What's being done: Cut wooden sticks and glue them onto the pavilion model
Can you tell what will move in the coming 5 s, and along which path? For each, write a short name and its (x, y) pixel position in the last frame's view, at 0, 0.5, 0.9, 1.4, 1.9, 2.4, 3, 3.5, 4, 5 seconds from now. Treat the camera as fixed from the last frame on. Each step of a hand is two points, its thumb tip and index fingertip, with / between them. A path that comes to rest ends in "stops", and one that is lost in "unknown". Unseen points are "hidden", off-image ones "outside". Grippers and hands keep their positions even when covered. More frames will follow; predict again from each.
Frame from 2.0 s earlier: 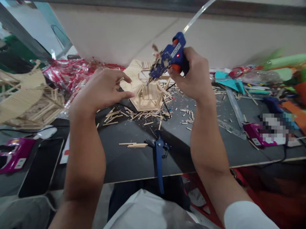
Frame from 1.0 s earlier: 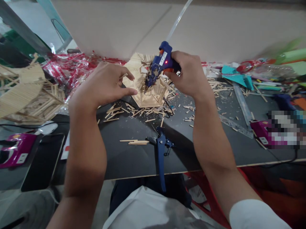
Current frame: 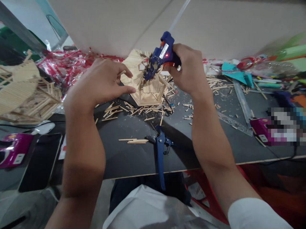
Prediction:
blue hot glue gun: (161, 56) (161, 53) (163, 50) (165, 48) (175, 47) (190, 50) (198, 66) (198, 66) stops
short wooden stick: (132, 83) (134, 82) (137, 85) (138, 84) (142, 85) stops
left hand: (138, 87)/(131, 78) (138, 88)/(132, 79) (141, 90)/(136, 80) (143, 89)/(139, 79) (146, 90)/(141, 81) (144, 91)/(142, 82) (144, 91)/(142, 82) stops
right hand: (166, 68)/(164, 60) (169, 66)/(166, 57) (172, 65)/(168, 49) (173, 65)/(170, 49) (178, 64)/(180, 53) (190, 66)/(193, 60) (197, 78)/(203, 80) stops

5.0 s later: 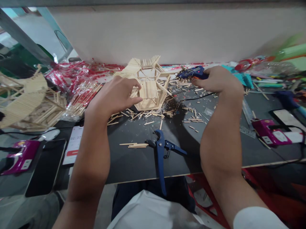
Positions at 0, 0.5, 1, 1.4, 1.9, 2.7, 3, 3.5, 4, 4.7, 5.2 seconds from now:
blue hot glue gun: (192, 73) (193, 74) (192, 96) (195, 99) stops
left hand: (141, 98)/(139, 90) (141, 98)/(139, 87) (103, 73)/(113, 82) (129, 100)/(133, 104) (134, 100)/(135, 102) (129, 104)/(129, 108) (132, 105)/(131, 111) (137, 99)/(134, 107) (139, 98)/(138, 108) (140, 102)/(140, 106) (140, 102)/(139, 107)
right hand: (192, 83)/(200, 84) (192, 84)/(198, 85) (191, 101)/(197, 103) (185, 73)/(183, 72) (137, 94)/(136, 97) (138, 92)/(138, 92) (140, 87)/(139, 88) (138, 86)/(137, 91) (141, 87)/(139, 91) (137, 89)/(138, 91) (139, 89)/(138, 90)

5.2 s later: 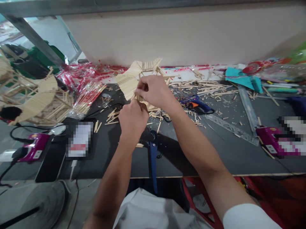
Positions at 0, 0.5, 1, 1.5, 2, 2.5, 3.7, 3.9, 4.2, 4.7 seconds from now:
blue pipe cutter: (153, 147) (153, 147) (153, 147) (153, 147) (153, 147) (153, 147) (153, 148) (155, 148) (159, 142) (159, 131)
short wooden stick: (138, 97) (136, 96) (137, 96) (136, 106) (153, 119) (153, 121) (147, 124) (148, 125) (148, 125) (150, 120)
left hand: (138, 104)/(138, 108) (140, 102)/(138, 107) (140, 101)/(138, 105) (136, 110)/(138, 115) (149, 125)/(147, 124) (149, 125)/(149, 126) (139, 125)/(145, 124) (142, 123)/(145, 125) (141, 123)/(145, 124) (141, 126)/(145, 128)
right hand: (138, 91)/(137, 92) (138, 91)/(138, 93) (139, 92)/(137, 92) (146, 76)/(146, 84) (154, 122)/(154, 124) (153, 122)/(152, 125) (148, 170)/(166, 140) (156, 168)/(168, 146) (171, 157)/(172, 142) (163, 142)/(159, 140)

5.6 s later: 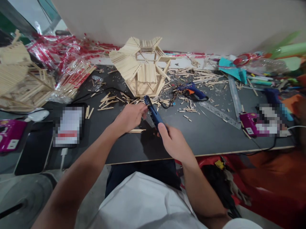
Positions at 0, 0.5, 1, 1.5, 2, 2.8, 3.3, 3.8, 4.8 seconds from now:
blue pipe cutter: (154, 114) (150, 119) (151, 127) stops
short wooden stick: (147, 107) (141, 112) (134, 116) (133, 110) (138, 108) (139, 110) (141, 102) (142, 101) hidden
thin wooden stick: hidden hidden hidden hidden (164, 101) (154, 102) (149, 97) (153, 96) hidden
left hand: (144, 110)/(144, 116) (141, 114)/(137, 122) (135, 120)/(127, 126) (140, 110)/(135, 118) (145, 109)/(146, 110) (149, 105)/(144, 111) (149, 107)/(145, 102) (146, 106)/(148, 95) (135, 82)/(136, 71)
right hand: (159, 122)/(158, 135) (152, 129)/(156, 137) (153, 138)/(161, 139) (166, 120)/(169, 112) (172, 109)/(168, 103) (163, 97)/(162, 96) (145, 99)/(147, 100) (145, 102)/(149, 100) (143, 109)/(146, 111)

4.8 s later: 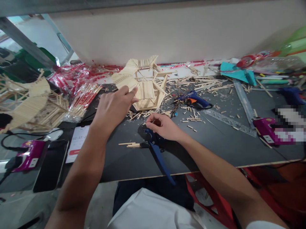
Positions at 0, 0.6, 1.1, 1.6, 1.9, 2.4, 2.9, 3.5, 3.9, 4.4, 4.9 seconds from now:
blue hot glue gun: (193, 97) (193, 97) (191, 96) (189, 76) (186, 49) (149, 69) (149, 69) (149, 67) (150, 65) (149, 64) (157, 60)
left hand: (136, 100)/(136, 90) (136, 101)/(135, 94) (132, 101)/(132, 92) (117, 89)/(116, 82) (117, 92)/(116, 83) (121, 93)/(119, 87) (123, 94)/(121, 89) (126, 95)/(124, 89) (127, 96)/(126, 89) (133, 96)/(131, 89) (136, 96)/(135, 90)
right hand: (145, 124)/(148, 125) (178, 110)/(180, 112) (189, 103)/(196, 102) unknown

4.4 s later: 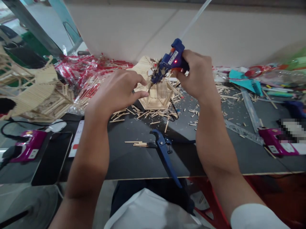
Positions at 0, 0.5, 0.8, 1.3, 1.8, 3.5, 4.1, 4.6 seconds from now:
blue hot glue gun: (170, 61) (178, 58) (193, 55) (212, 74) (199, 97) (201, 99) (218, 106) (218, 106)
left hand: (148, 93)/(146, 86) (151, 93)/(149, 87) (151, 94)/(149, 89) (151, 95)/(149, 89) (150, 96)/(147, 87) (133, 84)/(140, 73) (149, 41)/(153, 74) (139, 43)/(163, 73)
right hand: (176, 73)/(175, 70) (180, 72)/(181, 65) (191, 73)/(195, 65) (208, 88)/(216, 90) (198, 101)/(206, 104) (196, 97)/(207, 99) (149, 88)/(151, 82) (144, 86)/(145, 89)

